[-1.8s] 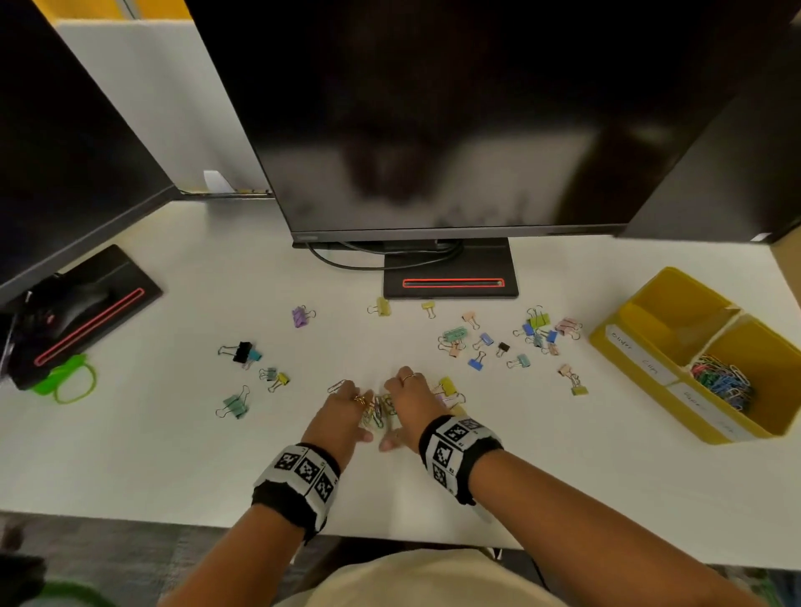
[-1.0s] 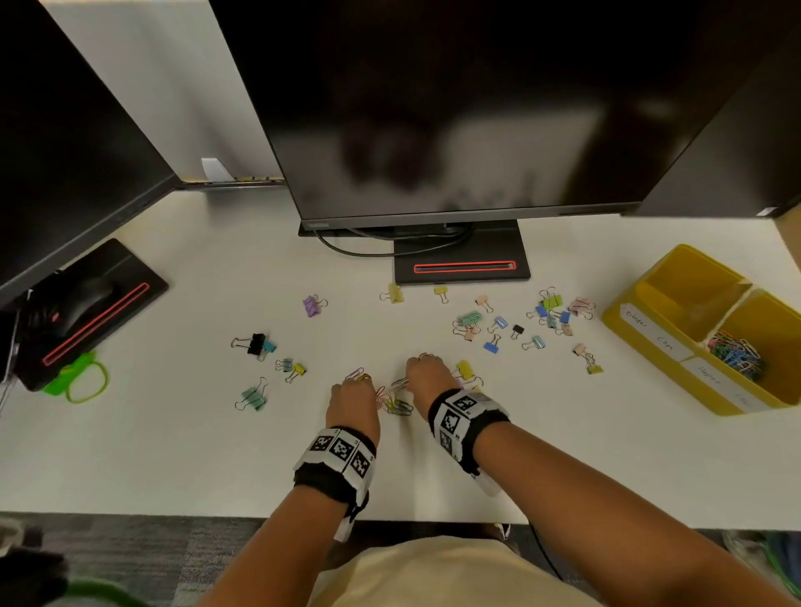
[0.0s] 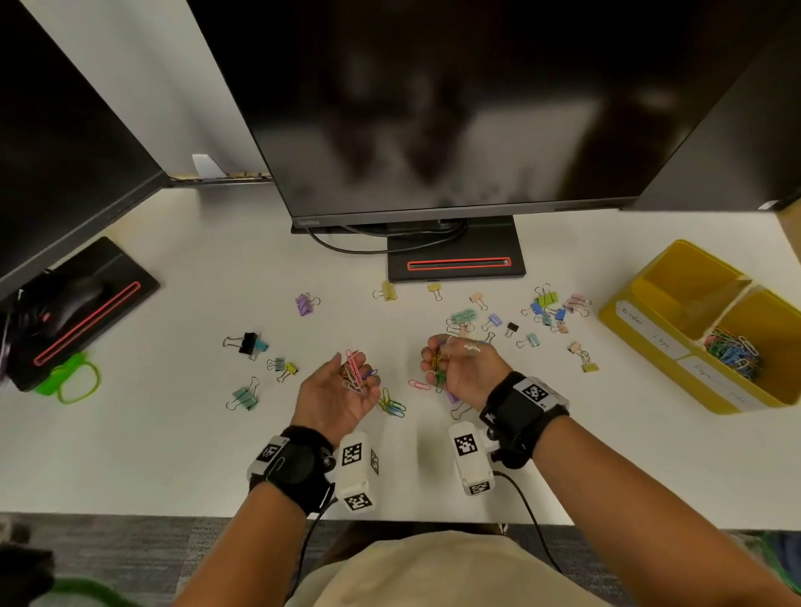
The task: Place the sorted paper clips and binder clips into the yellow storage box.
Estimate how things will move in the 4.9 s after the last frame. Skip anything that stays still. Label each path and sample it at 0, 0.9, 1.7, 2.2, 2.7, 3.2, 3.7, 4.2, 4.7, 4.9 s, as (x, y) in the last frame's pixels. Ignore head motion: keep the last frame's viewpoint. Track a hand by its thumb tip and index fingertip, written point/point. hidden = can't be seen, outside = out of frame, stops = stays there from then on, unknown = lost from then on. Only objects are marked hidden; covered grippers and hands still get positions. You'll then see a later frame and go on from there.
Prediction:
bunch of colored paper clips: (438, 368) (415, 379) (383, 398) (405, 387) (432, 375) (398, 383) (368, 389) (371, 396) (402, 359) (405, 361)
small bunch of colored paper clips: (354, 373) (327, 355) hidden hidden (337, 411) hidden hidden hidden (337, 371) (343, 373)
left hand: (355, 348)/(367, 359) (352, 343)/(356, 357) (344, 378)/(333, 372) (337, 354)/(338, 367) (342, 386)/(346, 392) (376, 421)/(358, 425) (333, 422)/(342, 413) (326, 383)/(329, 377) (327, 393)/(330, 384) (326, 394)/(335, 379)
right hand: (430, 350)/(429, 346) (427, 380)/(414, 377) (382, 404)/(391, 384) (409, 387)/(393, 372) (426, 363)/(417, 351) (401, 391)/(404, 379) (367, 385)/(371, 386) (365, 371)/(373, 383) (399, 357)/(388, 365) (400, 357)/(391, 358)

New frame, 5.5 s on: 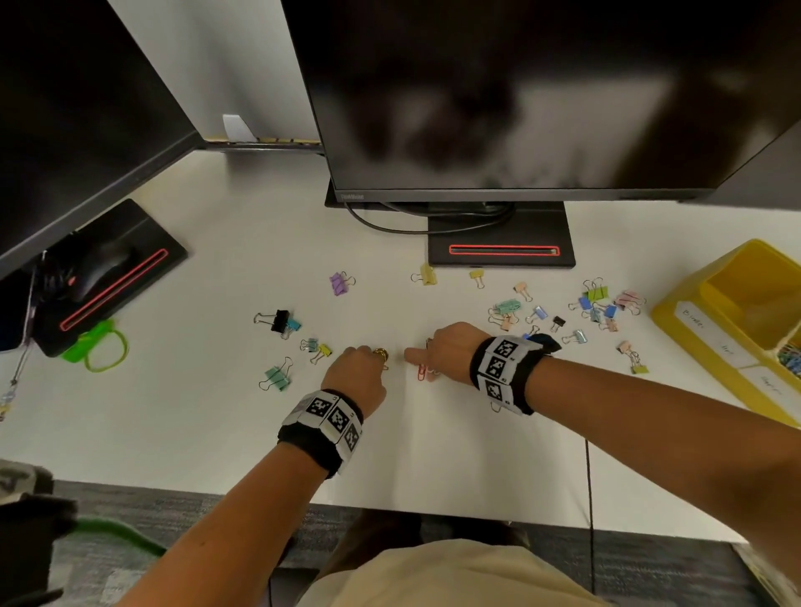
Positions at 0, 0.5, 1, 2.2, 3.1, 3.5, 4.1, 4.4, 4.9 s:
bunch of blue and green binder clips: (596, 302) (596, 302) (596, 302) (596, 302) (555, 336) (607, 322) (702, 298) (786, 286) (747, 313)
bunch of mint and peach binder clips: (507, 310) (507, 310) (507, 310) (507, 310) (504, 332) (525, 318) (623, 286) (800, 275) hidden
pink binder clips: (627, 300) (627, 300) (627, 300) (627, 300) (627, 300) (627, 300) (627, 300) (620, 323) (609, 361)
small pale yellow binder clip: (476, 275) (476, 275) (476, 275) (476, 275) (462, 308) (457, 320) (444, 331) (437, 336) (437, 336)
left hand: (364, 370)/(374, 362) (374, 353)/(366, 363) (473, 332)/(464, 351) (632, 327)/(617, 294) (507, 386)/(509, 351) (511, 330)/(524, 315) (628, 294)/(634, 293) outside (566, 327)/(568, 308)
right hand: (427, 365)/(408, 349) (434, 365)/(427, 334) (538, 332)/(538, 340) (731, 321)/(711, 315) (578, 344)/(563, 318) (584, 337)/(571, 322) (719, 303)/(716, 289) outside (618, 378)/(632, 327)

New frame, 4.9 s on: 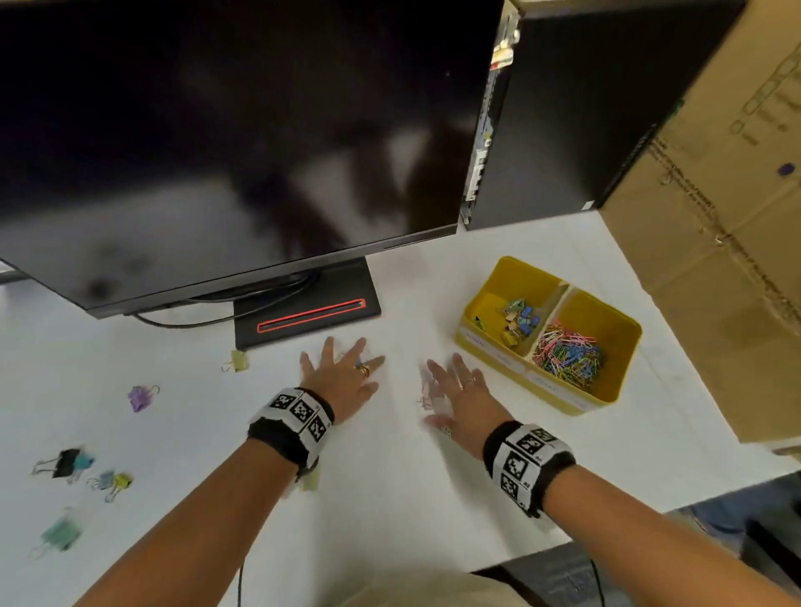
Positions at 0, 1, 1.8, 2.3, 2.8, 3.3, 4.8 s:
pink binder clips: (432, 394) (437, 367) hidden hidden (437, 397) hidden hidden
large lilac binder clip: (288, 471) (288, 471) (288, 471) (275, 479) (262, 486) (249, 494) hidden
left hand: (375, 377)/(381, 355) (335, 385)/(340, 388) (296, 422)/(278, 451) (349, 467)/(294, 453) (318, 447)/(302, 433) (252, 464)/(267, 467) (333, 347)/(338, 340)
right hand: (428, 415)/(433, 360) (433, 375)/(422, 364) (435, 407)/(467, 384) (451, 408)/(462, 391) (428, 386)/(422, 382) (353, 389)/(380, 404) (389, 381)/(377, 383)

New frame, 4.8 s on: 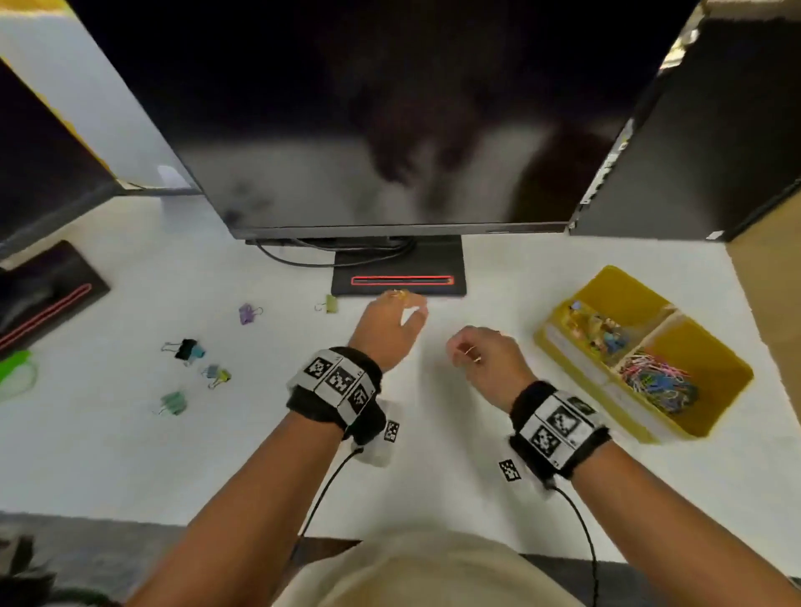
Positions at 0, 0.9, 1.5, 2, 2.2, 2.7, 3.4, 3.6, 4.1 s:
yellow binder clip: (330, 303) (330, 303) (337, 317) (342, 328) (345, 329) hidden hidden hidden hidden
large black binder clip: (185, 349) (190, 340) (213, 344) (233, 346) (200, 327) (191, 355) (177, 397) (181, 401) hidden
large mint binder clip: (174, 402) hidden hidden hidden hidden (174, 373) (162, 387) (159, 391) (150, 401)
small bright yellow binder clip: (223, 375) (223, 375) (223, 375) (223, 375) (223, 375) (223, 375) (209, 384) stops
small teal binder clip: (212, 372) (212, 372) (212, 372) (212, 372) (212, 372) (212, 372) (207, 395) (208, 403) hidden
left hand: (428, 308)/(431, 304) (235, 349)/(208, 325) (220, 362)/(233, 338) (243, 347)/(242, 345) (226, 333)/(235, 327) (180, 339)/(178, 347) (214, 393)/(205, 390) (214, 402)/(201, 398) (163, 386)/(156, 368)
right hand: (470, 353)/(458, 352) (352, 363)/(339, 349) (328, 318)/(319, 320) (341, 328)/(341, 310) (341, 316)/(336, 310) (334, 360)/(348, 377) (356, 398)/(358, 396) (316, 380)/(306, 383) (231, 301)/(259, 308)

